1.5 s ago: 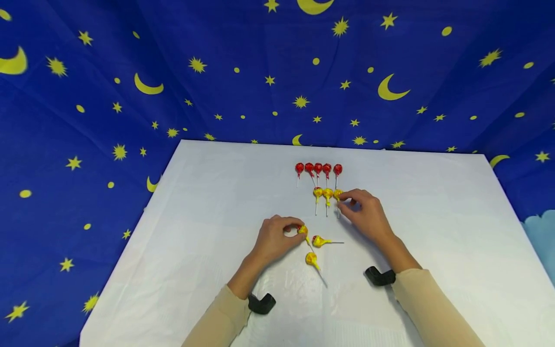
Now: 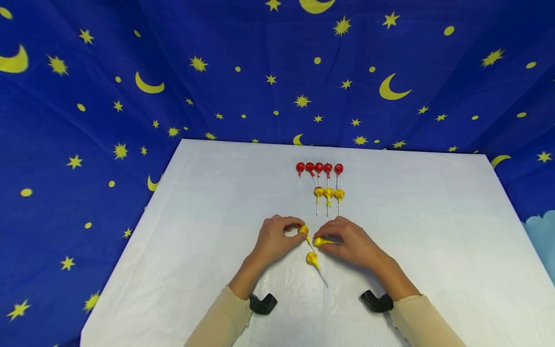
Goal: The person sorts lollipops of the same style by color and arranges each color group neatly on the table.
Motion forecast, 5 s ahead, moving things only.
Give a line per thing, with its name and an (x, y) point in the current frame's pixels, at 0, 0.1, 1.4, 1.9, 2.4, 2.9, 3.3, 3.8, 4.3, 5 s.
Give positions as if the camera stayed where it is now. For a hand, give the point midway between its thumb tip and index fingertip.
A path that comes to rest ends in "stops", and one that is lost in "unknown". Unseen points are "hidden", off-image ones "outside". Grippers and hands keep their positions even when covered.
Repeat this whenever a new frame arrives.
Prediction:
yellow lollipop: (304, 232) (304, 232) (304, 218) (303, 200) (309, 191) stops
left hand: (304, 231) (303, 230) (303, 216) (304, 198) (309, 189) (310, 189) (309, 187) (303, 186) (300, 203) (306, 252)

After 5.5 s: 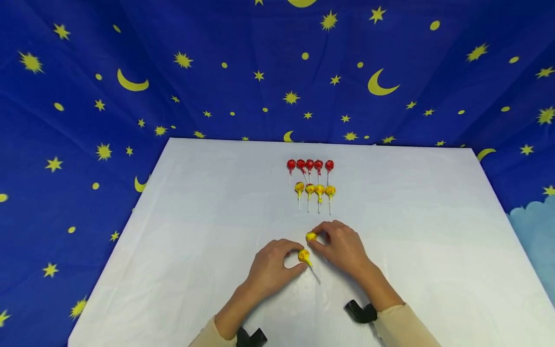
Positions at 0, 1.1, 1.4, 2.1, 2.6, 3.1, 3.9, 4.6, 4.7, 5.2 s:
yellow lollipop: (311, 237) (312, 235) (318, 230) (335, 205) (341, 195) stops
yellow lollipop: (305, 257) (306, 259) (306, 260) (306, 259) (305, 260) (306, 259) (305, 256) (296, 231) (296, 228) (291, 215)
left hand: (302, 257) (305, 258) (305, 258) (304, 260) (304, 259) (305, 258) (304, 256) (294, 230) (293, 227) (290, 215)
right hand: (310, 239) (311, 238) (317, 231) (333, 207) (341, 194) stops

